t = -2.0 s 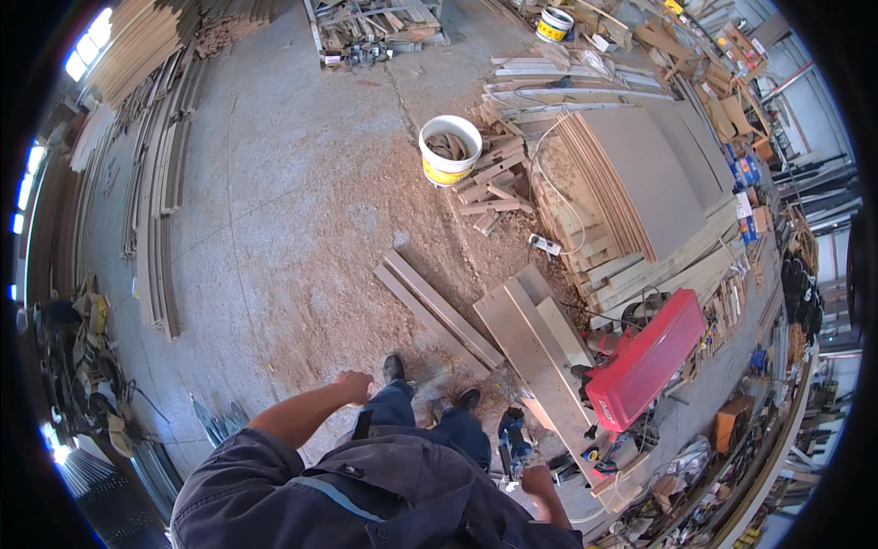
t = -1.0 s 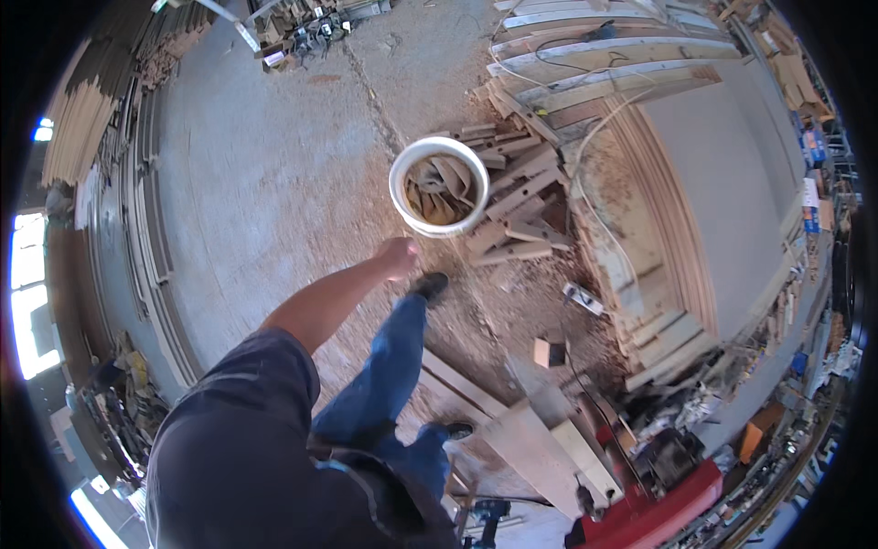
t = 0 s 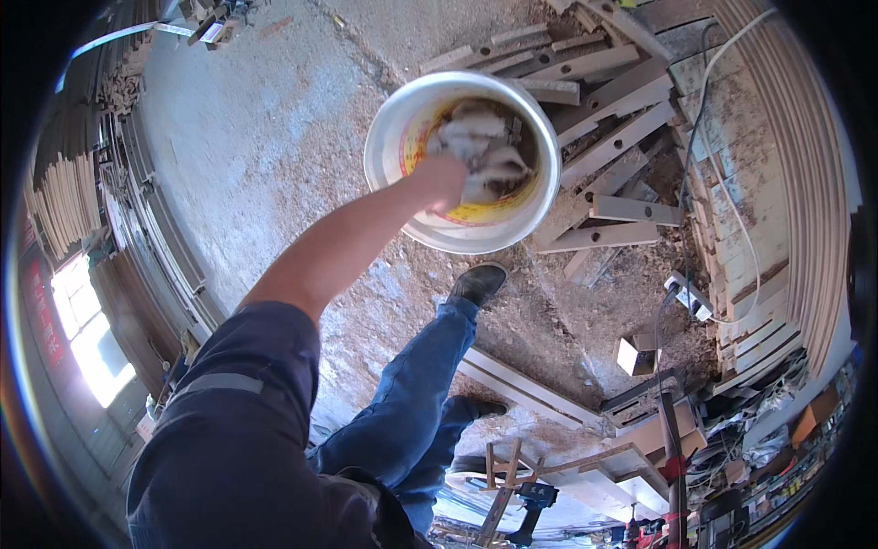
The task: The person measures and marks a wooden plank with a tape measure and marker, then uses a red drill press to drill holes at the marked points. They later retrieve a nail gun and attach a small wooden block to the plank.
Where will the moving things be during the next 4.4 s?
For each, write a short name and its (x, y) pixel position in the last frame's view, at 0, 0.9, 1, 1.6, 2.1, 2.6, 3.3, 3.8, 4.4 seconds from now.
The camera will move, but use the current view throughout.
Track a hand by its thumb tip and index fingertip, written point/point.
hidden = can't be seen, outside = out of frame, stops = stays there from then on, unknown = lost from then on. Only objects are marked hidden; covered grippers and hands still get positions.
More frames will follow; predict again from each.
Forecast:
blue pneumatic nail gun: (528, 508) (518, 499) (516, 499) (501, 493) (488, 495) (494, 493) (509, 546) outside outside
grey-white cloth rag: (477, 147) (395, 176) (422, 176) (430, 186) (430, 186) (430, 186) (430, 186) hidden hidden
left hand: (442, 204)/(451, 185) (328, 173)/(343, 156) (356, 171)/(375, 148) (531, 274)/(543, 252) (464, 354)/(470, 332) (424, 413)/(425, 389) (445, 507)/(453, 489) outside outside
right hand: outside outside (492, 548)/outside (473, 545)/(475, 544) (465, 542)/(463, 540) (463, 536)/(463, 534) outside outside outside

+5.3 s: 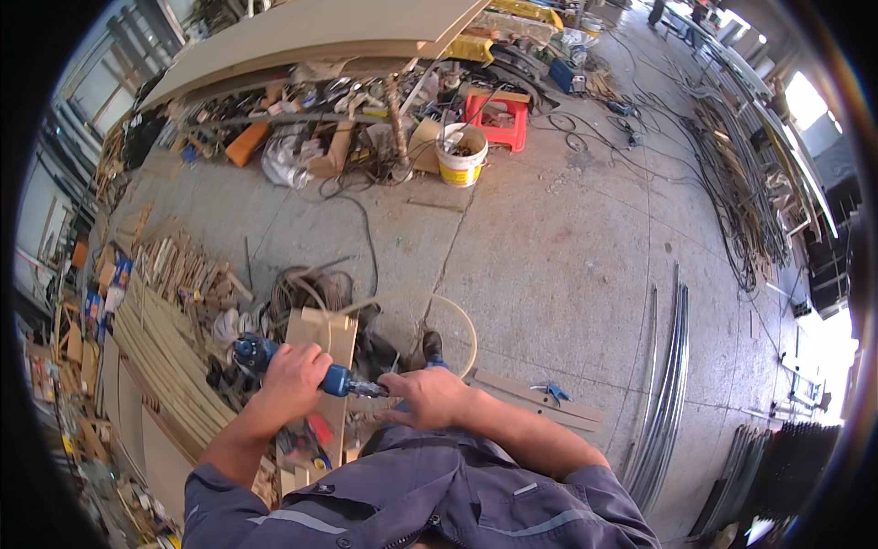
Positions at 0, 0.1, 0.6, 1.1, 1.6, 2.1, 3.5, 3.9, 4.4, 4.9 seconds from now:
blue pneumatic nail gun: (291, 365) (318, 309) (446, 187) (522, 186) (558, 205) (609, 171) (591, 217) (589, 216) (593, 203) (600, 188)
pale air hose: (456, 307) (473, 273) (522, 243) (518, 254) (514, 240) (538, 206) (524, 206) (522, 205) (535, 203) (544, 186)
left hand: (321, 383)/(325, 369) (341, 327)/(353, 313) (456, 214)/(464, 207) (428, 281)/(435, 258) (452, 237)/(452, 239) (479, 222)/(480, 223) (485, 138)/(479, 137) (485, 137)/(478, 136) (483, 137)/(475, 136) (491, 123)/(499, 128)
right hand: (384, 417)/(386, 384) (392, 364)/(401, 326) (444, 223)/(450, 220) (547, 195)/(522, 197) (573, 212)/(558, 215) (602, 183)/(602, 185) (586, 215)/(588, 221) (583, 215)/(586, 220) (586, 204)/(589, 207) (593, 189)/(596, 191)

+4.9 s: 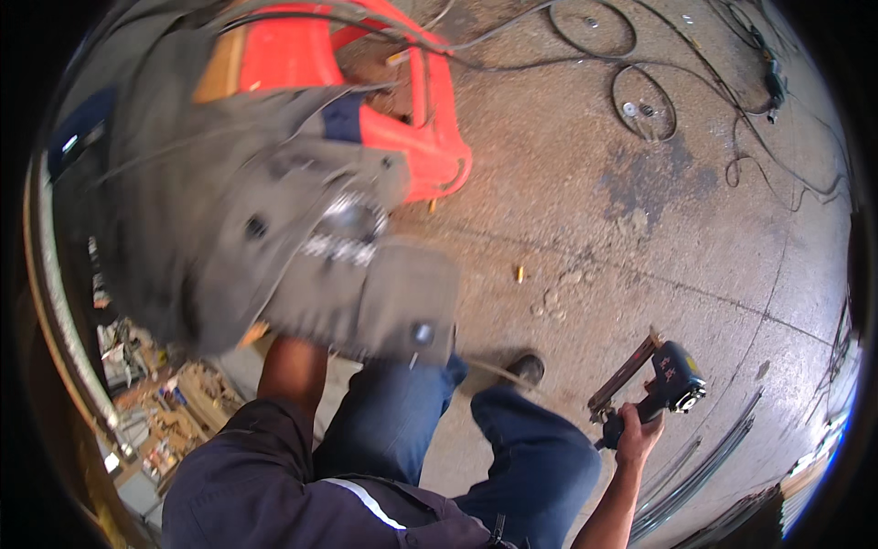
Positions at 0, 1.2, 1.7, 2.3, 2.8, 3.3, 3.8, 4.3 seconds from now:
blue pneumatic nail gun: (656, 390) outside outside outside outside outside outside outside
pale air hose: (501, 373) outside hidden hidden hidden outside outside outside
small wooden block: hidden outside outside outside outside outside (331, 538) (328, 537)
left hand: (313, 211)/(352, 195) outside outside outside outside outside/(326, 546) (341, 538)/(327, 535) (337, 537)/(322, 535)
right hand: (629, 406)/(647, 386) outside outside outside outside outside outside outside

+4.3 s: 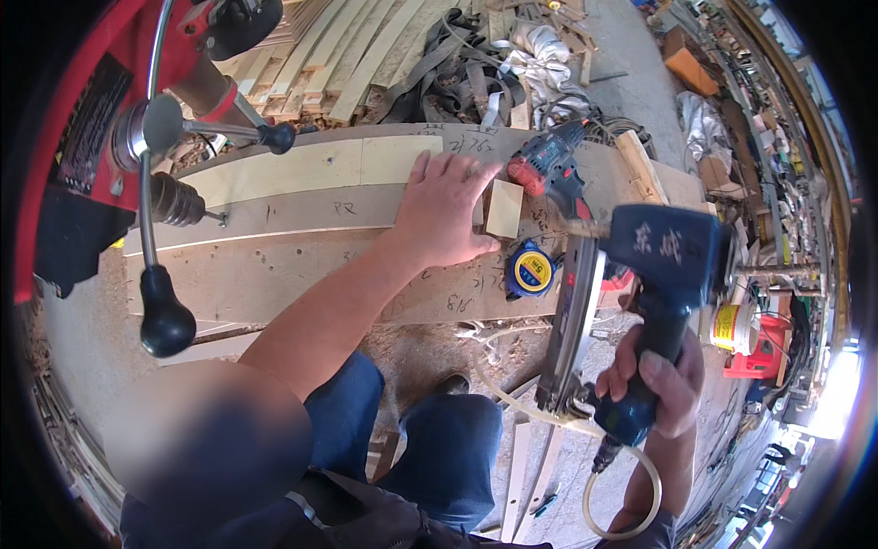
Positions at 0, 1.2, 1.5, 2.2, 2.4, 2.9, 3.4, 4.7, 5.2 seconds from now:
blue pneumatic nail gun: (645, 302) (544, 223) (545, 224) (550, 255) (577, 286) (548, 248) (543, 424) hidden hidden
pale air hose: (624, 535) (633, 451) (635, 451) (621, 481) (612, 506) (605, 457) (509, 533) hidden hidden
drill press feed handle with black knobs: (154, 126) (154, 126) (154, 126) (154, 126) (154, 126) (154, 126) (154, 126) (154, 126) (170, 157)
left hand: (488, 241)/(490, 170) (484, 243)/(482, 175) (483, 242)/(480, 176) (483, 239)/(479, 175) (482, 235)/(477, 174) (481, 239)/(477, 174) (345, 336)/(343, 293) (201, 287)/(196, 271) (231, 237)/(228, 217)
right hand: (650, 358)/(629, 351) (540, 214)/(533, 236) (538, 216)/(528, 232) (538, 260)/(534, 280) (568, 288)/(562, 297) (540, 243)/(533, 269) (527, 443)/(553, 423) (276, 275)/(314, 172) (184, 137)/(207, 110)

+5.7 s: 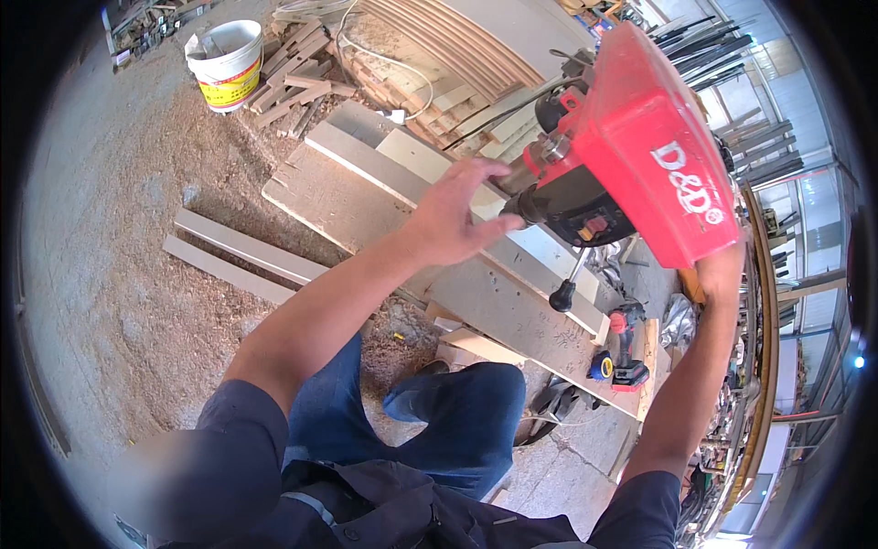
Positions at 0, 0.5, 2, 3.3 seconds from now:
drill press feed handle with black knobs: (576, 268) (584, 256) (605, 259) (579, 240)
left hand: (511, 221)/(508, 168) (586, 221)/(586, 167) (441, 229)/(451, 206) (439, 226)/(448, 206)
right hand: (695, 212)/(697, 201) (689, 199)/(684, 195) (597, 286)/(596, 294) (552, 255)/(566, 246)

